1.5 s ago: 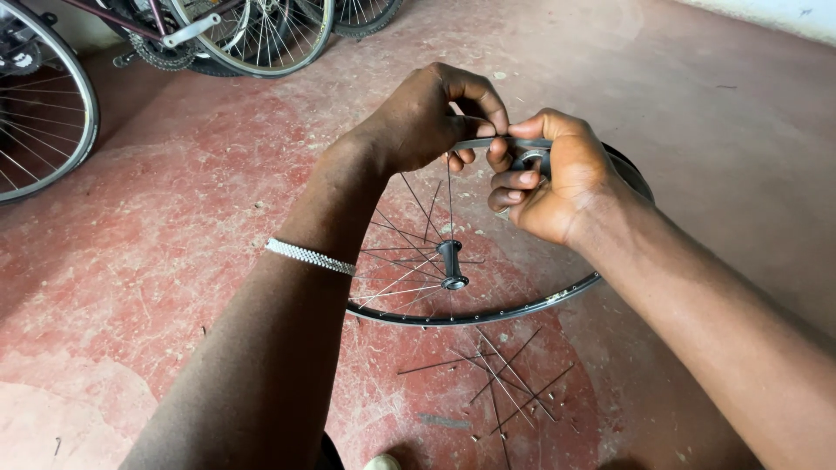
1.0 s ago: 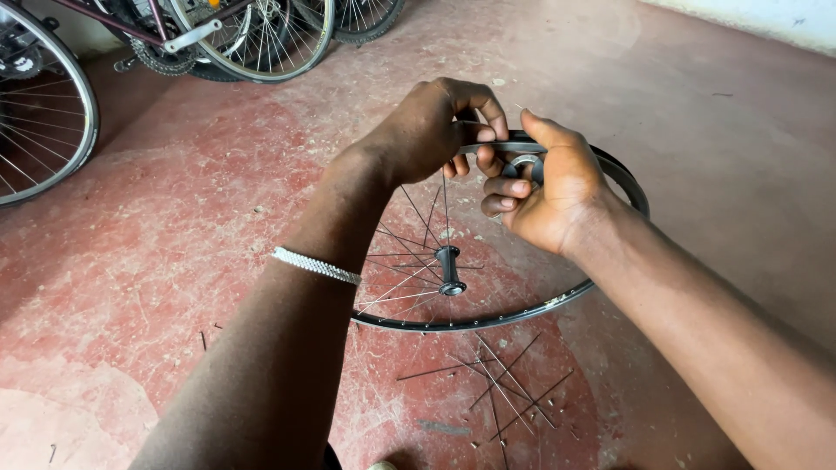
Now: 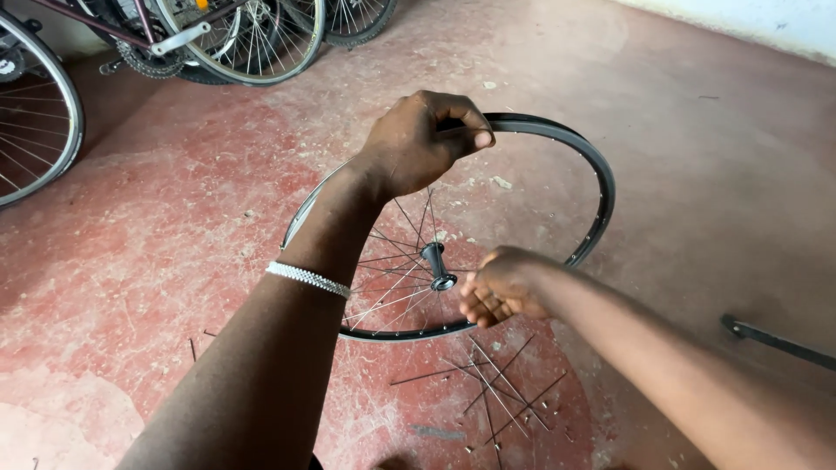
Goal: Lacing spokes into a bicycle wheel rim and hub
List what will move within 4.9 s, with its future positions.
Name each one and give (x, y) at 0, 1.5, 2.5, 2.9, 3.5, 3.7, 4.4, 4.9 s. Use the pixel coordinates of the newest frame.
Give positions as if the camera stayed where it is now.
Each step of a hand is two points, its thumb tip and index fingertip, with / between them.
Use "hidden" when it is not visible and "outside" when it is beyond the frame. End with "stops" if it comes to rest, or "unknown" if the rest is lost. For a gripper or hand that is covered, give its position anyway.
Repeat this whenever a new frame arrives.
round metal spoke wrench: hidden (471, 203) (478, 228) (478, 236) (476, 231) (473, 226) (459, 169) (462, 170)
thin dark spoke: (432, 209) (450, 202) (450, 193) (450, 194) (451, 195) (451, 196) (450, 210) (459, 209)
left hand: (484, 147)/(487, 144) (460, 154)/(462, 127) (456, 149)/(461, 128) (460, 151)/(464, 128) (459, 151)/(463, 129) (460, 153)/(463, 131) (462, 154)/(467, 132) (461, 151)/(473, 130)
right hand: (468, 274)/(463, 295) (468, 200)/(465, 188) (464, 204)/(461, 222) (483, 234)/(462, 230) (467, 217)/(468, 217) (470, 221)/(469, 213) (461, 171)/(458, 156) (465, 159)/(467, 163)

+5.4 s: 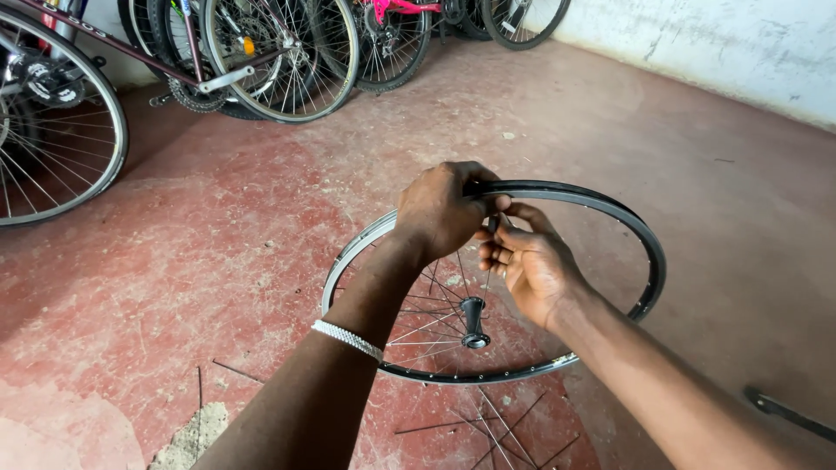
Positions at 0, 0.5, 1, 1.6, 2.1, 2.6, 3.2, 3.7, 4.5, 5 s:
round metal spoke wrench: (492, 225) (492, 219) (508, 223) (504, 219) (512, 218) (503, 219) (505, 220) (503, 219) (503, 214) (510, 217)
left hand: (499, 208)/(503, 193) (499, 201)/(496, 191) (509, 207)/(504, 194) (503, 201)/(502, 188) (505, 204)/(512, 182) (497, 203)/(513, 176) (505, 204)/(517, 180) (505, 199)/(516, 176) (507, 197)/(516, 176) (510, 200)/(522, 180)
right hand: (501, 221)/(506, 212) (512, 211)/(494, 216) (517, 213)/(511, 219) (507, 218)/(499, 219) (523, 198)/(506, 213) (508, 217)/(495, 220) (514, 212)/(505, 219) (512, 199)/(505, 214) (495, 222)/(491, 214) (525, 204)/(506, 213)

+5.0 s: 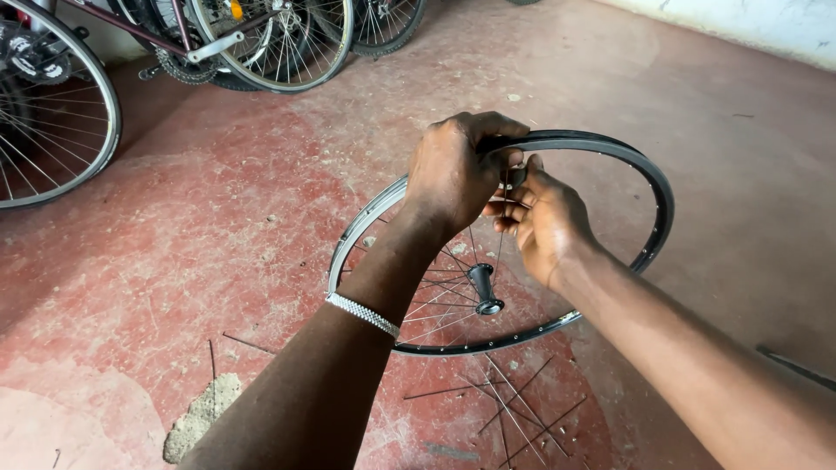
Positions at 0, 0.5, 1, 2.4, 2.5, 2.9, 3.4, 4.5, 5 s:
round metal spoke wrench: (513, 178) (507, 181) (512, 177) (538, 185) (548, 195) (537, 205) (533, 208) stops
thin dark spoke: (502, 232) (504, 235) (502, 229) (499, 211) (501, 210) (502, 217) stops
right hand: (530, 163)/(510, 173) (492, 184)/(495, 174) (523, 158)/(506, 168) (559, 166)/(543, 181) (557, 151)/(549, 175) (510, 174)/(515, 161) (509, 168)/(509, 162) stops

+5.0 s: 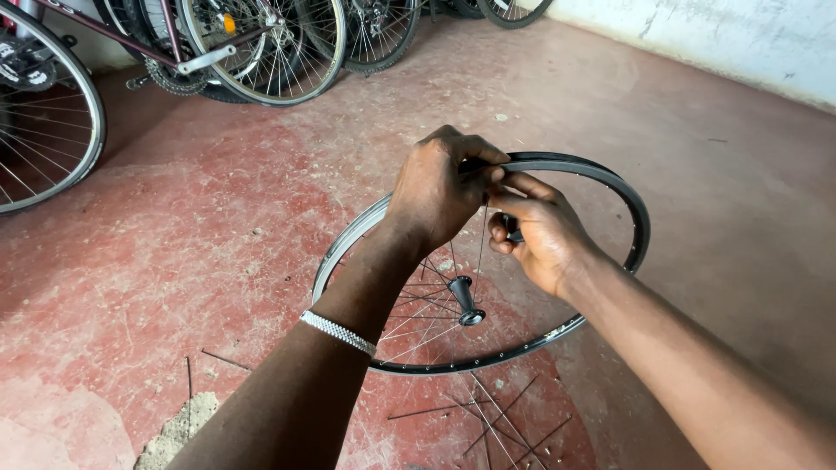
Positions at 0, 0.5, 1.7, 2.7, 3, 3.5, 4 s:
black bicycle wheel rim with hub and spokes: (460, 286) (461, 287) (473, 299) (458, 291) (453, 277) (438, 263) (431, 255)
round metal spoke wrench: (512, 228) (510, 230) hidden hidden (491, 306) hidden hidden
thin dark spoke: (482, 240) (484, 239) (482, 263) (453, 267) (452, 258) (450, 297) (496, 353)
left hand: (496, 175)/(504, 164) (494, 175)/(499, 162) (532, 184)/(536, 173) (486, 158)/(488, 158) (478, 150)/(479, 150) (463, 147)/(466, 148) (466, 149)/(467, 150)
right hand: (491, 194)/(490, 180) (491, 194)/(493, 183) (481, 253)/(479, 248) (463, 300)/(463, 294) (464, 298)/(464, 300) (461, 310)/(464, 287) (530, 368)/(522, 356)

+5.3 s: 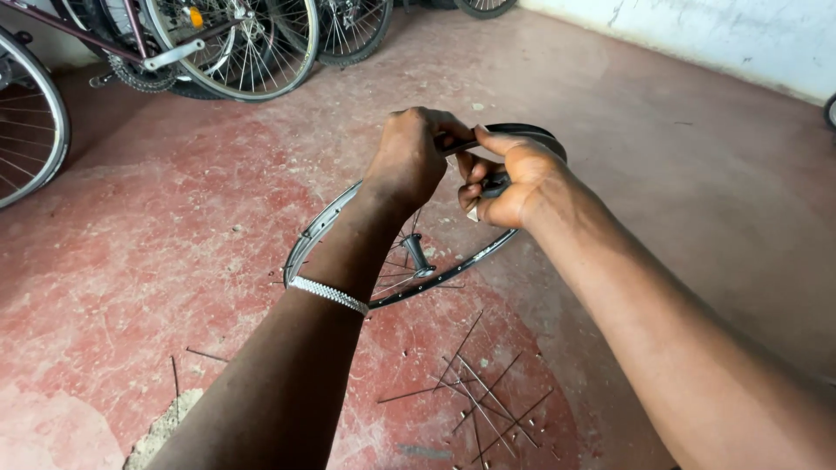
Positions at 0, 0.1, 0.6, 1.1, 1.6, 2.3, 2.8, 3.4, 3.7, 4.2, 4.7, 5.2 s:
black bicycle wheel rim with hub and spokes: (413, 242) (411, 239) (411, 241) (413, 241) (413, 241) (421, 240) (421, 247) (434, 235) (416, 255) (403, 255) (409, 258) (431, 249)
round metal spoke wrench: (494, 185) (493, 181) (491, 187) (483, 179) (498, 199) hidden hidden (516, 176) (531, 187) (475, 233) (479, 178) (473, 188)
left hand: (443, 143)/(471, 145) (446, 141)/(472, 144) (447, 143)/(473, 138) (458, 146)/(472, 134) (460, 145)/(462, 146) (455, 154)/(469, 125) (474, 163)/(472, 133) (428, 178)/(422, 166) (453, 160)/(452, 146) (453, 167)/(451, 157) (448, 164)/(450, 157) (450, 156)/(454, 142)
right hand: (477, 117)/(482, 150) (477, 117)/(483, 149) (481, 118)/(467, 148) (472, 120)/(465, 141) (471, 148)/(468, 175) (468, 301)/(461, 300) (447, 202)/(454, 205) (497, 125)/(492, 145) (516, 135)/(500, 156) (463, 217)/(463, 223) (452, 187)/(461, 173) (458, 163)/(464, 159)

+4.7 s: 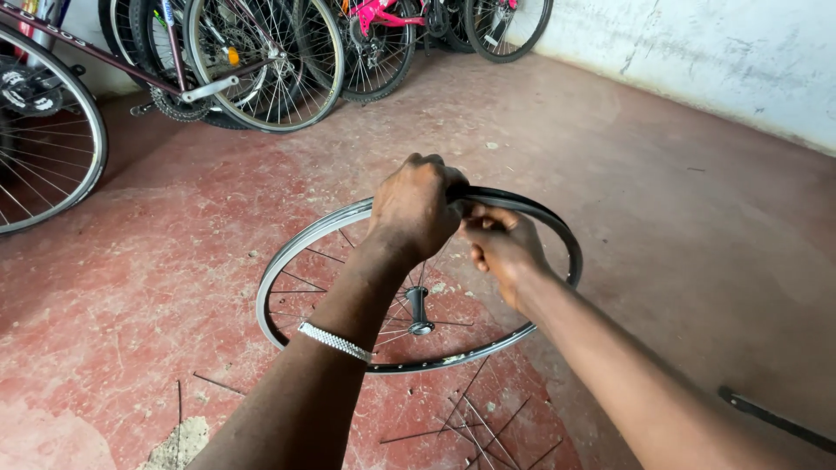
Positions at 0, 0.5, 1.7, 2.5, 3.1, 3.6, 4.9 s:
black bicycle wheel rim with hub and spokes: (417, 295) (439, 288) (433, 291) (434, 290) (425, 294) (425, 293) (438, 300)
round metal spoke wrench: (490, 225) (484, 239) (478, 240) (482, 245) (464, 356) (374, 384) (374, 384)
left hand: (459, 206)/(462, 199) (462, 198)/(466, 185) (464, 196)/(479, 184) (464, 199)/(470, 184) (470, 198)/(471, 185) (468, 201)/(478, 190) (470, 202)/(481, 193)
right hand: (463, 226)/(471, 212) (470, 204)/(475, 201) (467, 204)/(472, 192) (479, 215)/(474, 212) (453, 338)/(465, 342) (468, 218)/(468, 214) (477, 206)/(481, 195)

